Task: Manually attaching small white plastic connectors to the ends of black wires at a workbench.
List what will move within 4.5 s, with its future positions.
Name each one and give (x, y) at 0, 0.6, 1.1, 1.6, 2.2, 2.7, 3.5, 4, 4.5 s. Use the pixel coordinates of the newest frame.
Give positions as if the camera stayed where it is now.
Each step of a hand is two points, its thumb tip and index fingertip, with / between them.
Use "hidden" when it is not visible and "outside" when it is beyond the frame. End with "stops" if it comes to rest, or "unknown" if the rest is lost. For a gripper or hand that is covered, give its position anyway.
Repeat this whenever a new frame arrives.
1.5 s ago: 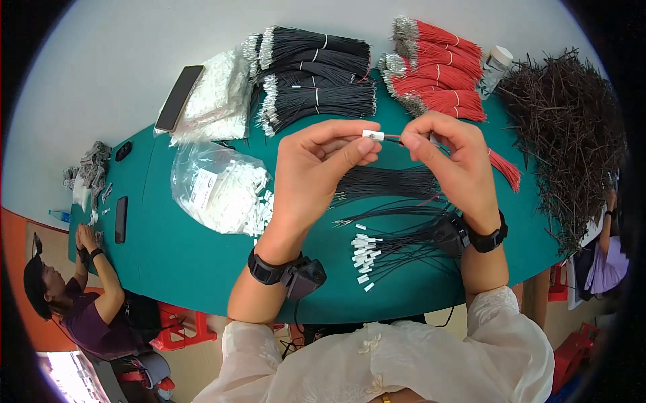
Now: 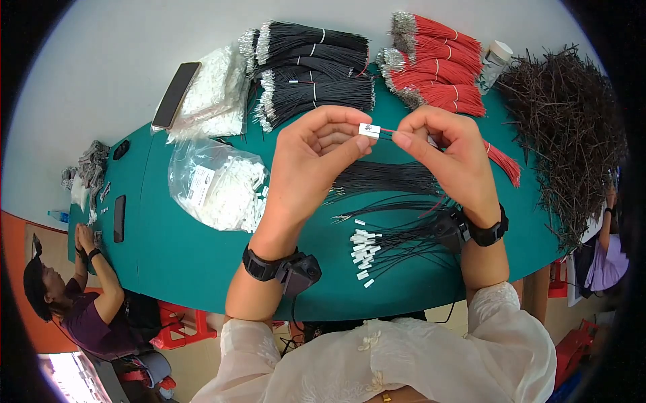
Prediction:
left hand: (368, 139)/(366, 117) (361, 130)/(365, 120) (358, 130)/(363, 128) (355, 125)/(366, 121) (357, 126)/(366, 121) (359, 128)/(366, 125) (365, 133)/(370, 128) (350, 116)/(371, 123) (361, 127)/(370, 120)
right hand: (400, 139)/(406, 140) (399, 138)/(405, 138) (396, 140)/(402, 141) (395, 141)/(400, 142) (396, 143)/(400, 142) (393, 143)/(394, 141) (391, 146)/(391, 145) (391, 142)/(390, 142) (392, 139)/(392, 138)

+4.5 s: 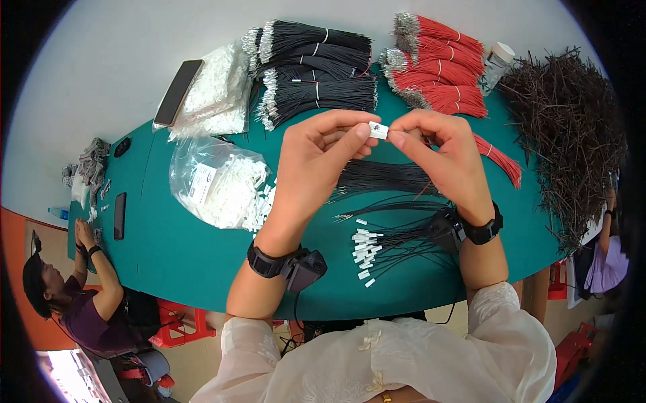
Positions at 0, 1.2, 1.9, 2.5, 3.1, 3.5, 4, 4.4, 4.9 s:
red wire with white connector: (389, 131) (387, 132) (384, 137) (382, 140) (381, 138) (379, 139) (385, 143) (381, 142) (390, 118)
black wire with white connector: (386, 137) (385, 139) (383, 131) (381, 136) (381, 134) (379, 134) (381, 136) (379, 135) (368, 133)
left hand: (365, 126)/(374, 119) (367, 127)/(373, 125) (363, 131)/(364, 136) (362, 130)/(362, 137) (363, 129)/(364, 128) (361, 128)/(364, 123) (359, 129)/(360, 125) (356, 126)/(362, 125) (346, 120)/(354, 117)

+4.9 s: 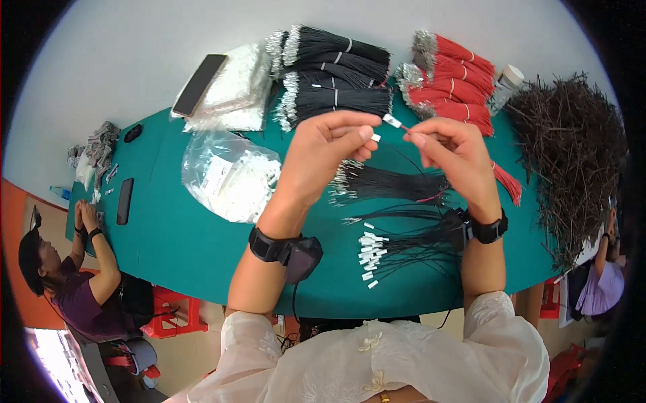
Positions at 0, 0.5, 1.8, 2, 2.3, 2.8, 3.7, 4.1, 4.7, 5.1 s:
red wire with white connector: (408, 130) (350, 71) (373, 88) stops
black wire with white connector: (386, 142) (364, 215) (367, 216) hidden hidden hidden hidden hidden hidden hidden
small white plastic connector: hidden (318, 181) (318, 181) (318, 181) (318, 179) (357, 155) (373, 170) (370, 171) (366, 159) (371, 163)
single black wire: hidden hidden hidden (367, 215) (366, 211) (379, 172) (388, 163) stops
left hand: (367, 128)/(374, 126) (339, 206)/(349, 204) (350, 224)/(349, 218) (314, 193)/(315, 187) (314, 178)/(315, 170) (351, 150)/(359, 150) (367, 166)/(371, 163) (366, 167)/(367, 164) (356, 155)/(364, 152) (363, 161)/(369, 155)
right hand: (417, 136)/(409, 139) (362, 76)/(357, 67) (386, 224)/(383, 212) (382, 216)/(381, 209) (379, 211)/(379, 206) (394, 178)/(393, 176) (398, 166)/(398, 161) stops

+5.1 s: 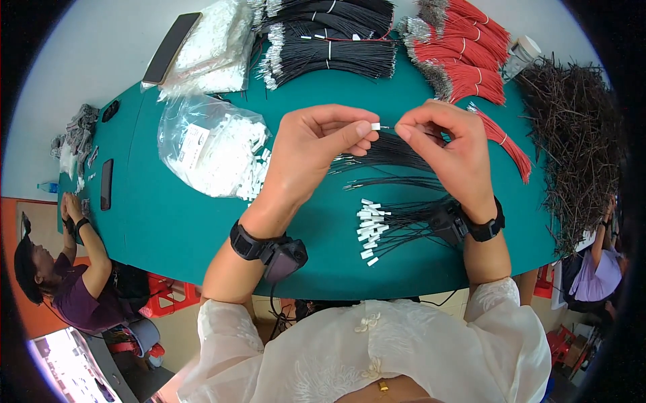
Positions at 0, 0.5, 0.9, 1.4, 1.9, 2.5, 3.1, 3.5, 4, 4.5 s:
small white plastic connector: (374, 126) (379, 133) (388, 180) (375, 194) (375, 194) (375, 194) hidden hidden hidden hidden
single black wire: (394, 128) (386, 134) (398, 181) hidden hidden hidden hidden hidden hidden hidden
small bunch of loose black wires: (396, 181) (396, 181) (396, 181) (396, 181) (385, 180) (390, 144) hidden hidden hidden hidden
clear bag of white connectors: (212, 146) (212, 146) (212, 146) (212, 146) (212, 146) (212, 146) (212, 146) (202, 143) stops
left hand: (366, 124)/(373, 116) (373, 131)/(375, 123) (381, 181)/(383, 170) (276, 182)/(276, 153) (285, 165)/(281, 152) (283, 157)/(272, 148) (266, 212)/(241, 197) (276, 197)/(255, 182) (279, 197)/(257, 178) (273, 172)/(260, 155)
right hand: (403, 129)/(407, 128) (394, 137)/(397, 138) (406, 177)/(410, 173) (394, 184)/(397, 175) (402, 171)/(397, 160) (408, 147)/(407, 142) (318, 172)/(297, 139) (295, 179)/(272, 151) (295, 186)/(274, 159) (282, 172)/(267, 148)

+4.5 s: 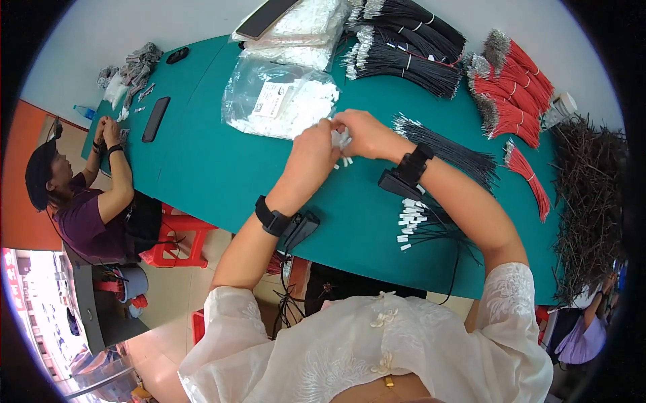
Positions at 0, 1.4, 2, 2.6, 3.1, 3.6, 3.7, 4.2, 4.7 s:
handful of white connectors: (340, 140) (330, 146) (333, 149) (334, 150) (334, 152) (334, 154) (335, 154) (334, 151) (326, 140)
left hand: (334, 147)/(327, 129) (330, 167)/(313, 148) (330, 166)/(316, 141) (330, 167)/(316, 146) (332, 169)/(319, 147) (331, 171)/(319, 147) (331, 172)/(320, 148) (332, 167)/(322, 144) (328, 150)/(321, 132)
right hand: (342, 150)/(334, 126) (349, 164)/(327, 129) (349, 163)/(334, 136) (348, 163)/(339, 140) (348, 162)/(339, 139) (348, 164)/(341, 142) (347, 164)/(340, 142) (346, 161)/(338, 140) (334, 146)/(327, 132)

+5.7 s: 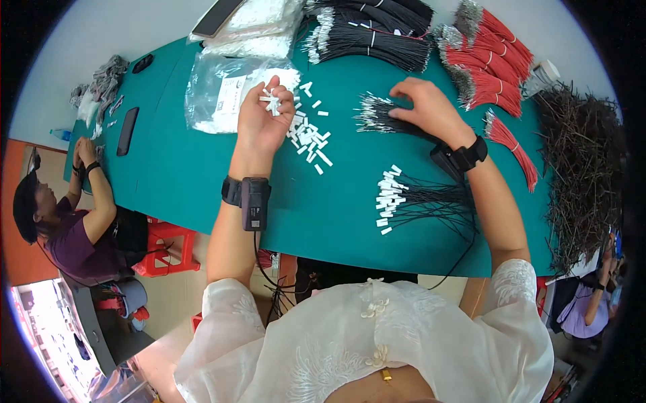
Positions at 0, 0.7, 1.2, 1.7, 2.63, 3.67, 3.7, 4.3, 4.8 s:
handful of black wires: (402, 109) (413, 96) (454, 87) (459, 93) (451, 98) (462, 91) (464, 90) (473, 94) (476, 96)
handful of white connectors: (272, 102) (367, 82) (380, 89) (387, 87) (386, 90) (387, 86) (383, 84) (380, 79) (381, 79)
small white plastic connector: hidden hidden hidden hidden (417, 98) (426, 88) (423, 84) stops
left hand: (270, 81)/(280, 76) (372, 59)/(387, 62) (392, 68)/(401, 71) (412, 85)/(413, 86) (414, 85)/(416, 87) (416, 82)/(419, 85) (415, 80)/(418, 83) (412, 77)/(413, 79) (411, 77)/(414, 77)
right hand: (397, 107)/(397, 94) (412, 101)/(414, 99) (439, 84)/(437, 85) (434, 92)/(435, 91) (424, 107)/(428, 90) (436, 94)/(438, 88) (438, 90)/(441, 85) (447, 93)/(449, 92) (451, 91)/(451, 91)

